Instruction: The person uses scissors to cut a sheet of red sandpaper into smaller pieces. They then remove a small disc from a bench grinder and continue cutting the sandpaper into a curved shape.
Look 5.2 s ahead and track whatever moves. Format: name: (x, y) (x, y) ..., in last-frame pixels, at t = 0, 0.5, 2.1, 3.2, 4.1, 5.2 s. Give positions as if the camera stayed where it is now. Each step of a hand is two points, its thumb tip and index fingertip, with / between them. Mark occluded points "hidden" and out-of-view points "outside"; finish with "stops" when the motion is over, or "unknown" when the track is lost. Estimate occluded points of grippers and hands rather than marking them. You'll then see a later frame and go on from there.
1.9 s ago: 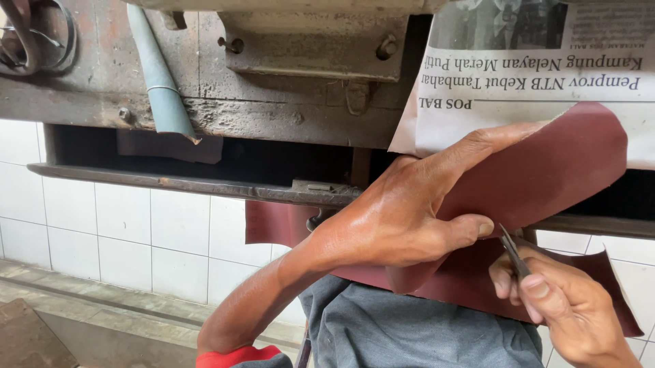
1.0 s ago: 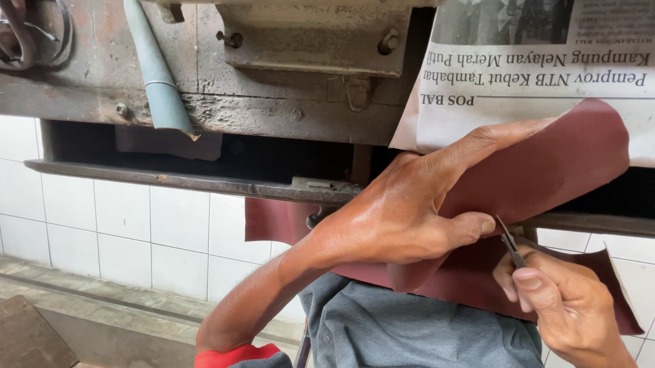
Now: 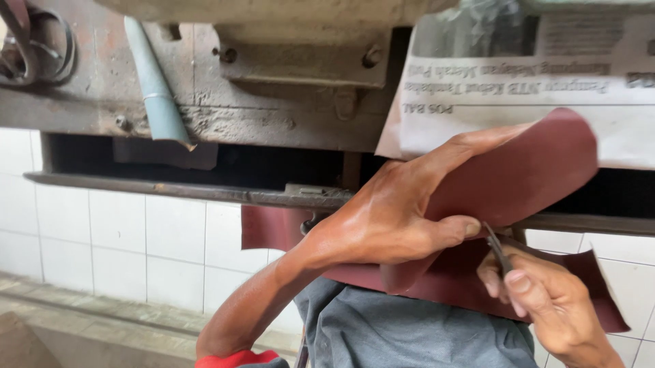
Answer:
red sandpaper strip: (496, 189) (489, 200) (515, 186) (563, 184) (538, 168) (544, 165)
small metal scissors: (499, 254) (491, 253) hidden (523, 234) (517, 227) (528, 233)
left hand: (462, 228)/(517, 132) (471, 234)/(525, 131) (507, 228)/(495, 187) (547, 213)/(514, 217) (519, 199)/(488, 213) (525, 194)/(519, 209)

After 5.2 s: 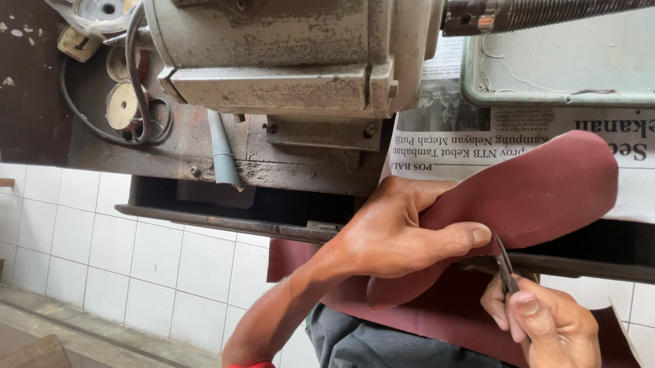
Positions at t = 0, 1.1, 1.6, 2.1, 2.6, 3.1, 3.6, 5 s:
red sandpaper strip: (496, 210) (487, 214) (497, 216) (502, 217) (503, 222) (501, 222) (502, 222) (502, 229)
left hand: (483, 232)/(482, 244) (480, 238)/(460, 249) (486, 238)/(469, 247) (487, 238)/(477, 249) (488, 240)/(454, 245) (489, 242)/(470, 253) (492, 245)/(464, 253) (490, 247)/(457, 253)
right hand: (520, 289)/(530, 338) (511, 286)/(519, 334) (525, 292)/(517, 337) (519, 291)/(529, 337) (518, 289)/(523, 336) (517, 287)/(518, 334) (525, 294)/(532, 338) (517, 288)/(504, 328)

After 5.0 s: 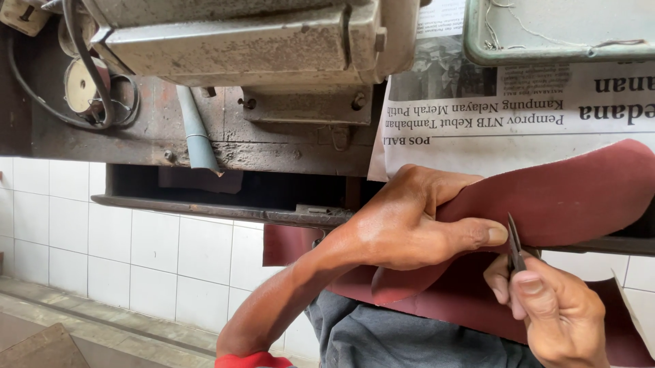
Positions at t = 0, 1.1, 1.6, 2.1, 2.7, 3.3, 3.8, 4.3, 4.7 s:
red sandpaper strip: (512, 210) (503, 214) (503, 217) (514, 219) (532, 234) (569, 224) (593, 201) (637, 184) outside
small metal scissors: (516, 256) (509, 250) (506, 249) (521, 247) (531, 256) (555, 250) (572, 237) (599, 227) (604, 220)
left hand: (497, 230)/(461, 238) (498, 238)/(493, 252) (510, 240)/(477, 250) (512, 216)/(481, 223) (527, 225)/(469, 231) (564, 204)/(528, 211) (587, 188)/(565, 191) (629, 159)/(603, 167) (640, 150)/(607, 158)
right hand: (524, 270)/(507, 310) (516, 267)/(519, 312) (518, 266)/(519, 309) (529, 265)/(530, 308) (543, 274)/(535, 315) (584, 270)/(549, 313) (612, 263)/(563, 297) (629, 247)/(598, 298) (637, 238)/(603, 294)

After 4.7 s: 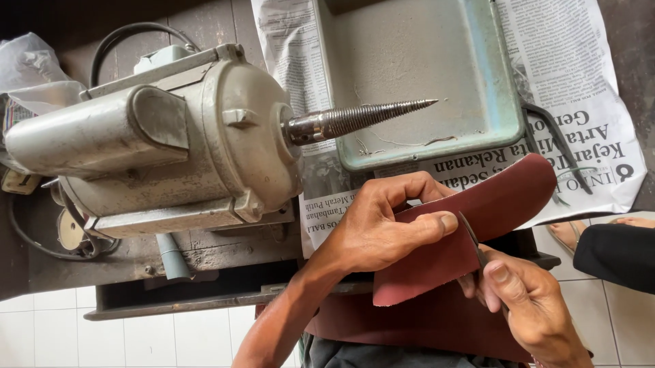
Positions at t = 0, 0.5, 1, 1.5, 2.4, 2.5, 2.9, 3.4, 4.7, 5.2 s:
red sandpaper strip: (466, 229) (485, 225) (487, 220) stops
small metal scissors: (480, 254) (487, 250) (486, 245) (496, 248) (490, 243) stops
left hand: (451, 217)/(440, 222) (466, 214)/(448, 220) (468, 209)/(453, 216) (471, 208)/(458, 212) (468, 208)/(451, 214) (469, 208)/(449, 214) (471, 205)/(468, 210) (467, 204)/(466, 207) (470, 206)/(466, 212) (465, 205)/(456, 215)
right hand: (496, 265)/(498, 311) (498, 262)/(504, 305) (497, 256)/(500, 299) (512, 264)/(509, 310) (503, 251)/(506, 299) (502, 252)/(504, 298) (506, 256)/(497, 296) (507, 256)/(505, 303) (503, 259)/(506, 305) (499, 255)/(501, 301)

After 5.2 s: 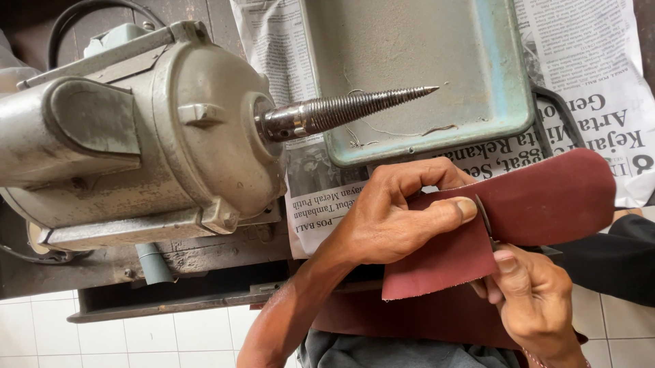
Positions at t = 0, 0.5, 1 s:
small metal scissors: (492, 240) (486, 235) (482, 232)
left hand: (468, 204)/(458, 215) (463, 204)/(443, 215) (460, 204)/(439, 215)
right hand: (501, 253)/(502, 299) (495, 249)/(490, 292) (491, 246)/(488, 288)

